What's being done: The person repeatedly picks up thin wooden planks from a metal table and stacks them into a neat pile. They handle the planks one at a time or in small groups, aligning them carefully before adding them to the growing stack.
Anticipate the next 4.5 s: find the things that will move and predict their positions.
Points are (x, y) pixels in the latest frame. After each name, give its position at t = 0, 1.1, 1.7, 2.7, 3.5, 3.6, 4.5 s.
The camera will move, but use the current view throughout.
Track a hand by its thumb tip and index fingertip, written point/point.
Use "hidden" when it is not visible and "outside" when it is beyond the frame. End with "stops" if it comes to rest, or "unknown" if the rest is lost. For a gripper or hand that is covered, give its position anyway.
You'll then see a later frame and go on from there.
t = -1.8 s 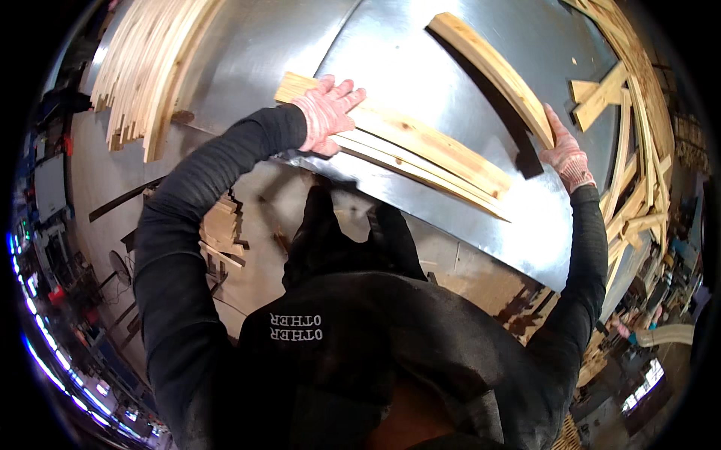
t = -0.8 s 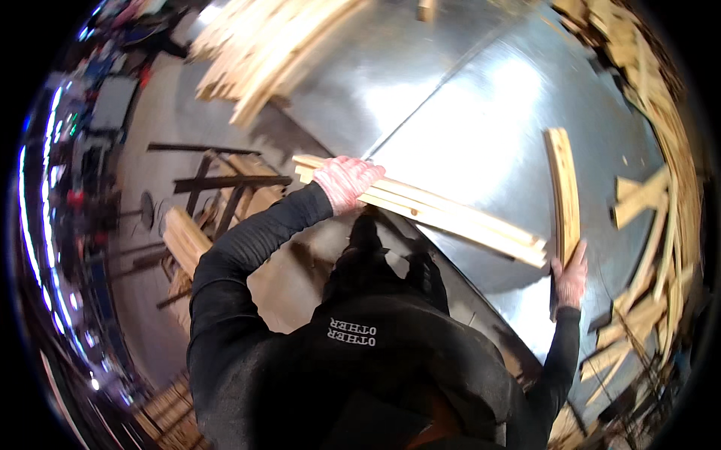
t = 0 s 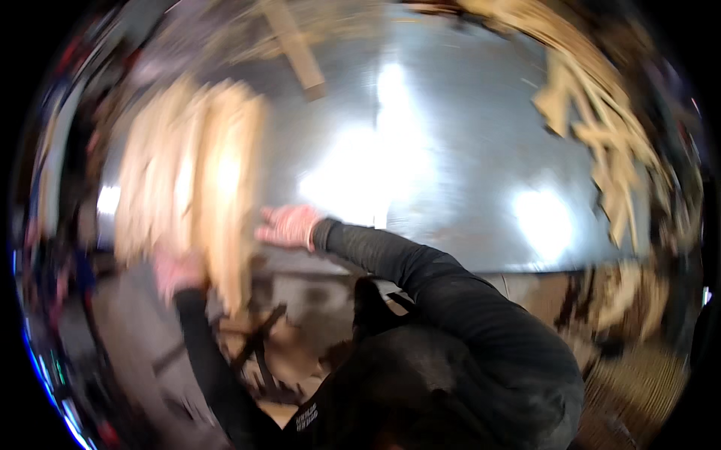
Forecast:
pair of pale planks: hidden (590, 130) (551, 177) (554, 190) (537, 172) (518, 176) (517, 180)
wide tan plank: hidden (619, 147) (619, 147) (548, 171) (534, 174) (522, 180) (526, 178)
long wooden plank: hidden (638, 152) (623, 155) (593, 174) (576, 128) (586, 133) (558, 181)
left hand: (197, 242)/(168, 237) (596, 163)/(588, 141) (563, 207)/(555, 207) (574, 190)/(562, 177) (544, 195)/(533, 185) (523, 201)/(514, 190) (537, 193)/(498, 173)
right hand: (264, 230)/(270, 208) (635, 156)/(647, 150) (628, 179)/(633, 161) (594, 151)/(586, 149) (594, 171)/(600, 141) (609, 168)/(605, 148) (555, 167)/(540, 175)

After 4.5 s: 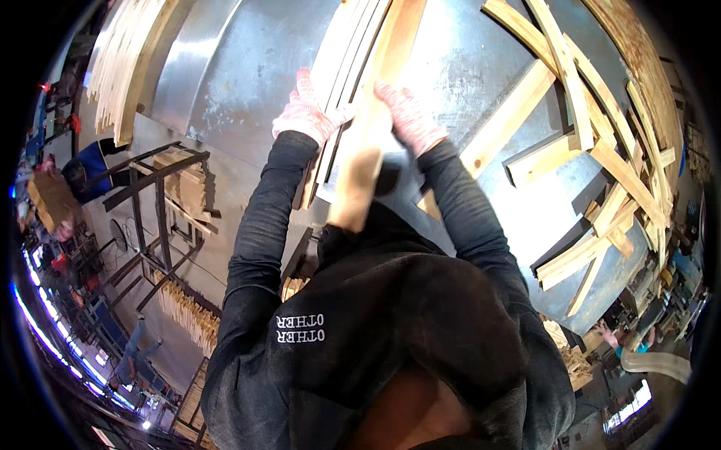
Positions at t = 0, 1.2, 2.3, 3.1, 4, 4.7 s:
pair of pale planks: (333, 90) (318, 63) stops
wide tan plank: (349, 90) (340, 78) (340, 78) (340, 78) hidden hidden
long wooden plank: (379, 103) outside outside stops
pale wooden plank: (566, 67) (542, 25) (520, 118) (498, 144) (370, 65) (379, 71)
golden wooden plank: hidden hidden (575, 179) (516, 165) (394, 77) (421, 105)
light tan plank: hidden hidden hidden (519, 135) (472, 122) (481, 117)
smooth yellow plank: hidden hidden hidden hidden (528, 94) (503, 99)
left hand: (346, 111)/(294, 75) (276, 31)/(270, 33) (467, 185)/(475, 145) (478, 191)/(477, 157) (344, 128)/(309, 102) (363, 139)/(332, 90)
right hand: (380, 83)/(372, 92) (548, 92)/(576, 66) (599, 172)/(574, 155) (523, 131)/(507, 117) (504, 117)/(511, 111) (470, 127)/(490, 114)

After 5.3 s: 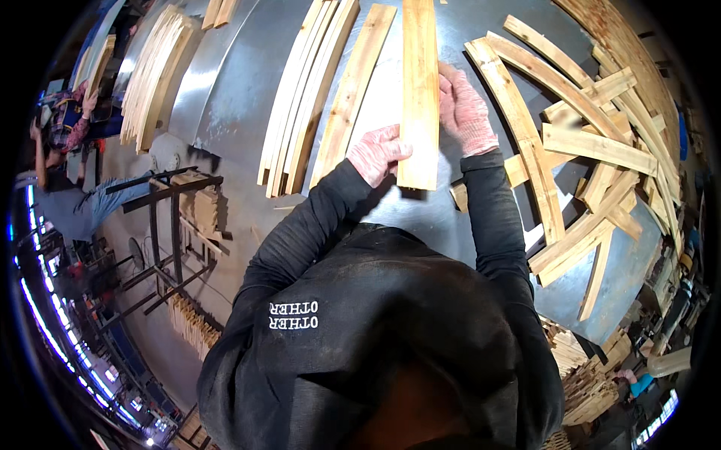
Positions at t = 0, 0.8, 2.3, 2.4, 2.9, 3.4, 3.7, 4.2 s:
light tan plank: (353, 96) (340, 75) (341, 90) hidden hidden hidden hidden hidden
smooth yellow plank: (419, 90) (405, 86) outside outside stops
thin wooden plank: hidden (452, 131) (443, 113) (448, 111) (390, 99) (329, 89) (329, 89) hidden
pale grained plank: (599, 150) (599, 150) (599, 150) (599, 150) (547, 102) (468, 92) (373, 79) (333, 93)
orange-tan plank: hidden (543, 154) (543, 154) (543, 154) (543, 154) (543, 154) (527, 162) (497, 136)
left hand: (411, 150)/(419, 133) (317, 142)/(306, 115) (217, 20)/(210, 27) (271, 39)/(256, 32) (379, 135)/(376, 124) (369, 143)/(364, 115) (357, 146)/(350, 135) (381, 172)/(383, 159)
right hand: (447, 77)/(432, 70) (418, 126)/(424, 107) (446, 155)/(459, 127) (446, 129)/(453, 109) (481, 109)/(525, 110) (453, 130)/(468, 101) (494, 142)/(543, 152) (418, 179)/(427, 157)

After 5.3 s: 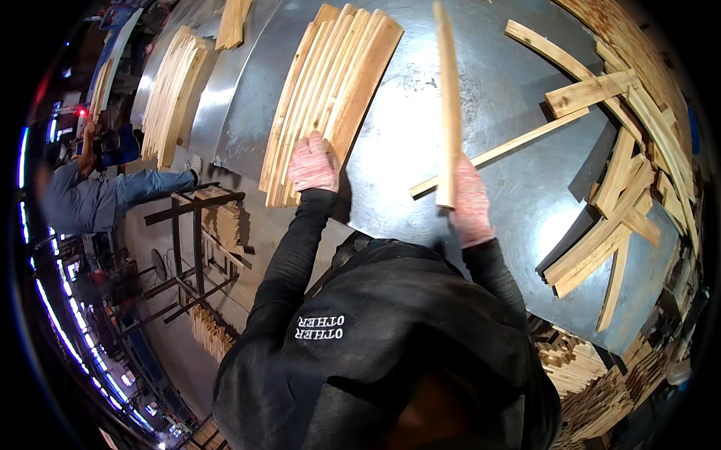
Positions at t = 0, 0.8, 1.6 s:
pair of pale planks: (284, 101) (284, 101) (318, 105)
orange-tan plank: (501, 151) (479, 171) (388, 113)
brown-streaked plank: (448, 107) (372, 102) (378, 114)
two-tone wooden plank: (363, 96) (358, 101) (366, 113)
left hand: (330, 148)/(316, 138) (343, 188)/(319, 162) (325, 116)/(313, 102)
right hand: (455, 161)/(448, 152) (454, 185)/(461, 177) (388, 110)/(414, 97)

